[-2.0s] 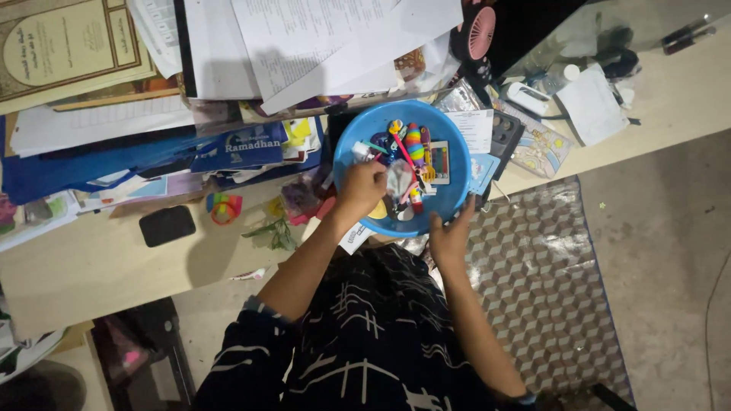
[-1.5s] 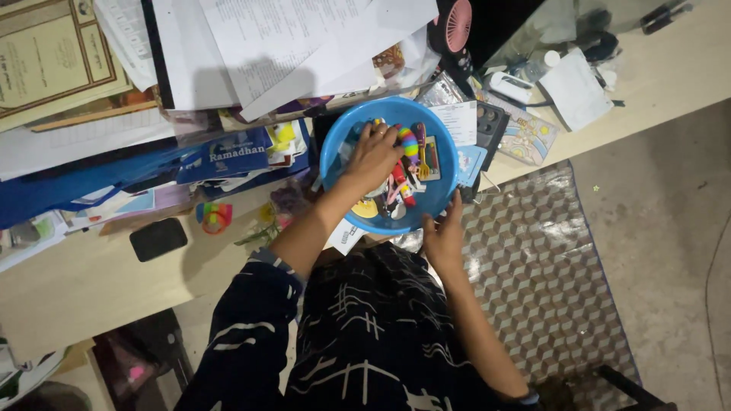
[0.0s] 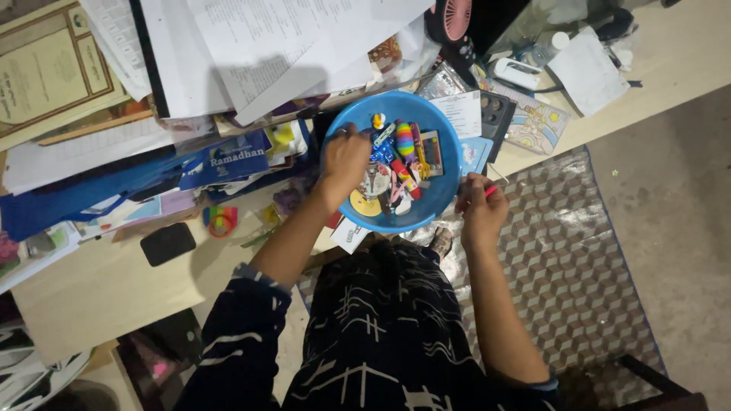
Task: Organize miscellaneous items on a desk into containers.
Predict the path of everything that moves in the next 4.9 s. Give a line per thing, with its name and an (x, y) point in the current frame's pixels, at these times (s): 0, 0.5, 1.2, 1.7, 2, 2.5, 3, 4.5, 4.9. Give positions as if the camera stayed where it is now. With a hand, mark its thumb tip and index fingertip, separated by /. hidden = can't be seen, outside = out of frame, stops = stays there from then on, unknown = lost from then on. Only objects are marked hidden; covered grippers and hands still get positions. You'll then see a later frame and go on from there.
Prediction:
bunch of pens: (489, 192) (459, 186) (422, 180) (425, 195) (392, 187) (433, 183) (448, 193) (444, 196) (458, 202)
round silver tin: (377, 180) (377, 180) (377, 180) (377, 180) (377, 180) (377, 180) (377, 180) (377, 180) (377, 158)
left hand: (360, 147)/(360, 144) (360, 150)/(356, 152) (356, 152)/(355, 155) (361, 153)/(354, 153) (374, 157)/(363, 165) (371, 167)/(368, 170) (364, 148)/(364, 147) (413, 201)/(417, 190) (366, 165)/(367, 147)
right hand: (477, 177)/(468, 177) (406, 178)/(410, 172) (407, 188)/(409, 174) (416, 169)/(400, 172) (379, 172)/(376, 174) (422, 167)/(412, 175) (441, 181)/(433, 184) (434, 181)/(424, 180) (462, 182)/(449, 197)

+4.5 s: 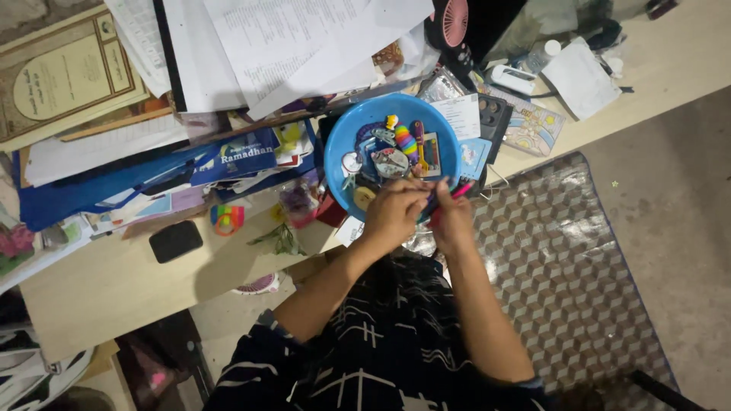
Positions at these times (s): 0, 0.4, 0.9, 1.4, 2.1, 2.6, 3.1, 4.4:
bunch of pens: (452, 198) (467, 204) (467, 204) (471, 202) (486, 205) (478, 201) (474, 197) (491, 205)
round silver tin: (389, 162) (389, 158) (371, 136) stops
left hand: (422, 200)/(427, 190) (376, 167)/(377, 150) (384, 163)/(388, 161) (385, 164)/(392, 159) (395, 162)/(399, 160) (404, 160)/(410, 155) (409, 156)/(413, 147) (387, 160)/(387, 175)
right hand: (443, 182)/(433, 181) (470, 184)/(457, 199) (464, 187)/(456, 201) (458, 190)/(456, 201) (481, 181)/(469, 187) (470, 182)/(462, 183) (455, 180)/(453, 178) (475, 185)/(467, 183)

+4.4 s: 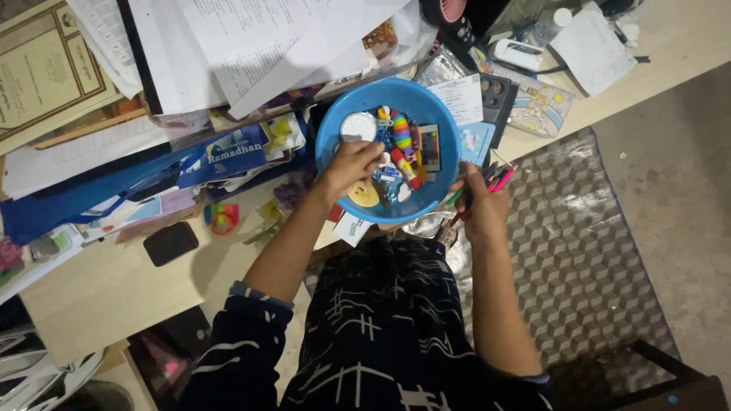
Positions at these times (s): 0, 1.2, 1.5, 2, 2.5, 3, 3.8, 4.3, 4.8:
bunch of pens: (488, 186) (474, 183) (474, 185) (489, 192) (485, 198) (476, 195) (474, 193) (481, 195) (534, 218)
left hand: (379, 145)/(380, 161) (394, 178)/(412, 171) (392, 166)/(410, 179) (372, 160)/(375, 157) (377, 147)/(386, 152) (376, 143)/(389, 147) (360, 135)/(395, 157) (372, 144)/(386, 152) (447, 144)/(462, 158)
right hand: (471, 167)/(463, 165) (453, 171)/(456, 156) (453, 172)/(450, 161) (470, 177)/(463, 180) (466, 180)/(458, 188) (457, 178)/(447, 183) (453, 176)/(443, 182) (462, 178)/(454, 182) (518, 198)/(508, 203)

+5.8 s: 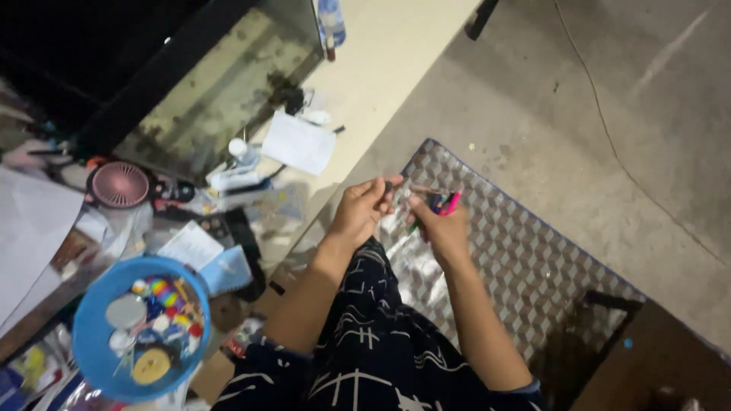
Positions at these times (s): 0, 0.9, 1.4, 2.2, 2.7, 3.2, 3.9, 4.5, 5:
bunch of pens: (441, 207) (452, 42) outside outside outside (446, 55) (390, 179) (331, 202) (320, 207)
lilac cartoon pencil case: (265, 209) (265, 209) (265, 209) (265, 209) (265, 209) (265, 209) (265, 209) (265, 209) (288, 235)
left hand: (378, 179)/(398, 182) (399, 37)/(402, 32) outside outside outside (423, 19)/(414, 14) (402, 178)/(378, 186) (350, 221)/(340, 223) (305, 238)/(310, 242)
right hand: (414, 199)/(413, 193) (431, 37)/(427, 51) outside/(459, 3) outside outside (426, 68)/(414, 74) (372, 180)/(373, 182) (313, 208)/(319, 206) (304, 227)/(319, 216)

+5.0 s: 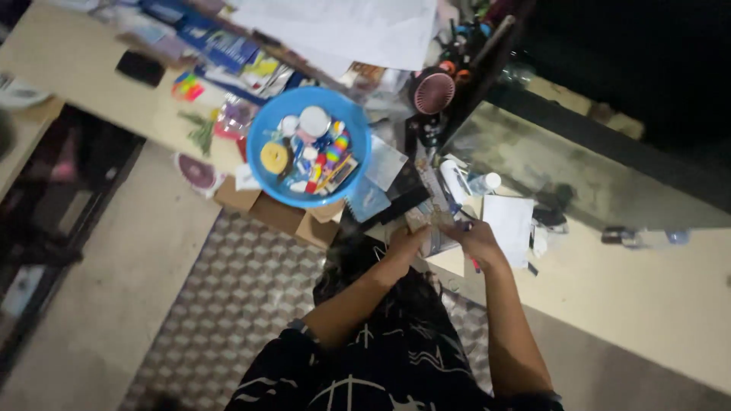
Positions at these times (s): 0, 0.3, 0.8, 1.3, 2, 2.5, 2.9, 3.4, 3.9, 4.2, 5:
bunch of pens: (468, 237) (463, 243) (484, 256) (538, 305) (543, 285) (543, 277) (543, 273) (566, 287) (580, 292) (584, 298) (562, 276)
lilac cartoon pencil case: (432, 211) (419, 201) (467, 210) (543, 276) (537, 262) (530, 254) (529, 259) (526, 256) (536, 255) (527, 249) (526, 247)
left hand: (429, 227)/(422, 230) (423, 221)/(423, 220) (457, 271)/(443, 254) (529, 298)/(514, 295) (530, 262)/(523, 244) (524, 254)/(522, 231) (519, 253)/(523, 232) (504, 240)/(508, 221) (520, 250)/(521, 227) (507, 241)/(505, 231) (517, 259)/(518, 243)
right hand: (443, 225)/(456, 236) (441, 225)/(447, 243) (465, 239)/(469, 235) (539, 276)/(528, 278) (539, 257)/(529, 261) (529, 255)/(526, 266) (532, 257)/(529, 269) (561, 270)/(554, 272) (578, 275)/(574, 280) (575, 281)/(571, 287) (550, 259)/(547, 261)

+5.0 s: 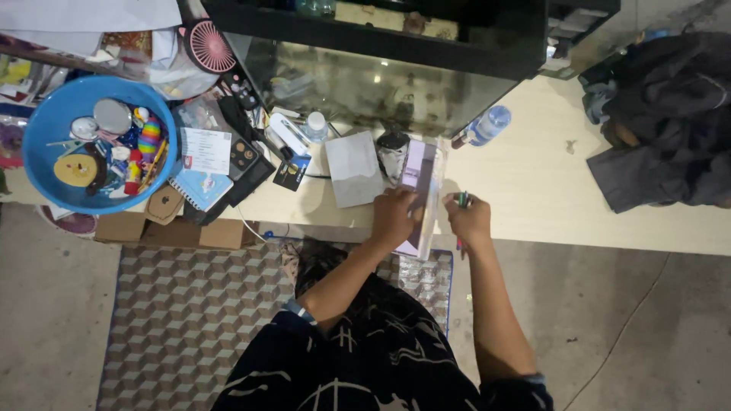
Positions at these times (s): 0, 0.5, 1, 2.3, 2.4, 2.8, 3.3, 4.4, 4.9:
bunch of pens: (463, 211) (411, 243) (443, 226) (424, 210) (422, 210) hidden hidden hidden hidden
lilac cartoon pencil case: (417, 198) (421, 196) (421, 196) (422, 193) (421, 194) (415, 200) (414, 182) stops
left hand: (419, 211)/(416, 195) (420, 213)/(416, 175) (404, 209)/(401, 198) (408, 219)/(403, 213) (412, 226)/(408, 219) (385, 218)/(384, 208) (215, 179)/(213, 171) (170, 154)/(170, 159) (167, 163)/(169, 169)
right hand: (447, 199)/(446, 202) (401, 243)/(399, 232) (425, 214)/(433, 204) (423, 210)/(423, 201) (421, 207)/(425, 198) (391, 215)/(388, 211) (293, 211)/(289, 196) (231, 208)/(220, 181) (227, 208)/(215, 179)

